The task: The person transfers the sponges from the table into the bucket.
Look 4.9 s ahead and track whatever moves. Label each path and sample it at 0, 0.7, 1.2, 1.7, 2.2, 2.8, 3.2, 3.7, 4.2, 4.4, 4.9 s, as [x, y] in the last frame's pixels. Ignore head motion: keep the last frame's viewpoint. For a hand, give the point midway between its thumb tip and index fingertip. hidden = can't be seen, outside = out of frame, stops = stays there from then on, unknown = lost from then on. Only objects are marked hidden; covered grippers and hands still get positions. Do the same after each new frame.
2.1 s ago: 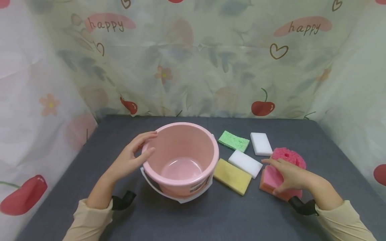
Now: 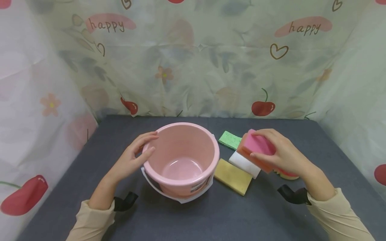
pink and orange rectangular sponge: [258, 151] [251, 142] [241, 135] [231, 131] [217, 130] [201, 135] [192, 143] [188, 151] [187, 156] [187, 157] [187, 170]
right hand: [250, 144] [244, 135] [236, 130] [227, 128] [213, 129] [196, 136] [188, 143] [182, 150] [181, 153] stops

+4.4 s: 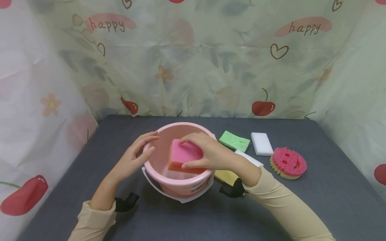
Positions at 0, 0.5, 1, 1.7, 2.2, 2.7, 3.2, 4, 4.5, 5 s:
pink and orange rectangular sponge: [188, 157] [187, 170] stops
round pink smiley sponge: [289, 163] [289, 163] [289, 163] [289, 163] [289, 163] [289, 163] [287, 163] [286, 162] [285, 155] [284, 148]
right hand: [182, 154] [182, 154] [202, 144] [240, 138] [265, 143] [277, 153] [279, 156] [281, 159] [281, 152] [280, 145]

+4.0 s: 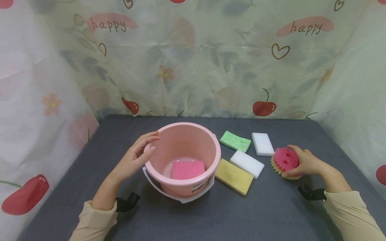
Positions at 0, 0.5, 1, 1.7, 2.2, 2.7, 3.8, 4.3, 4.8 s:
round pink smiley sponge: [288, 163] [287, 156] [286, 148] [280, 140] [273, 136] [265, 130] [251, 125] [241, 126] [230, 128]
right hand: [282, 159] [282, 152] [281, 146] [277, 138] [270, 135] [263, 130] [249, 127] [241, 128] [233, 129]

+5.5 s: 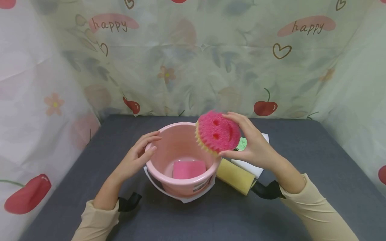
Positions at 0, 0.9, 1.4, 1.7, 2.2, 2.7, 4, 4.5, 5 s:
round pink smiley sponge: [218, 133] [201, 141] [195, 147] [192, 150] [190, 153] [190, 154] [184, 168] stops
right hand: [221, 135] [205, 143] [197, 148] [195, 150] [193, 152] [192, 152] [207, 149] [222, 145] [227, 154]

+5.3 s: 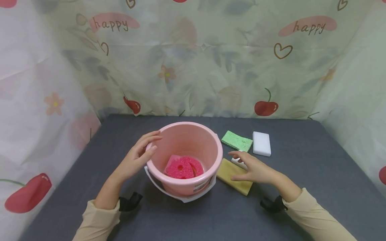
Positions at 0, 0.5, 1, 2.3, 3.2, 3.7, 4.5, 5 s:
yellow rectangular sponge: [235, 176] [234, 176] [233, 176] [237, 164] [240, 157] [242, 147] [243, 137] [241, 132]
right hand: [228, 163] [229, 170] [228, 171] [233, 160] [236, 154] [240, 147] [240, 139] [239, 134]

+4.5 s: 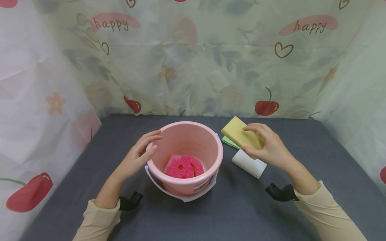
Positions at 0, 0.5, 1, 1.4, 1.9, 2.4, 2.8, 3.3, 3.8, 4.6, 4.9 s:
yellow rectangular sponge: [243, 137] [242, 132] [237, 128] [231, 127] [221, 128] [210, 131] [203, 133] [195, 136] [192, 139] [190, 142] [189, 148]
right hand: [241, 138] [240, 134] [236, 132] [230, 132] [221, 133] [211, 134] [204, 136] [196, 139] [193, 142] [190, 144] [189, 143]

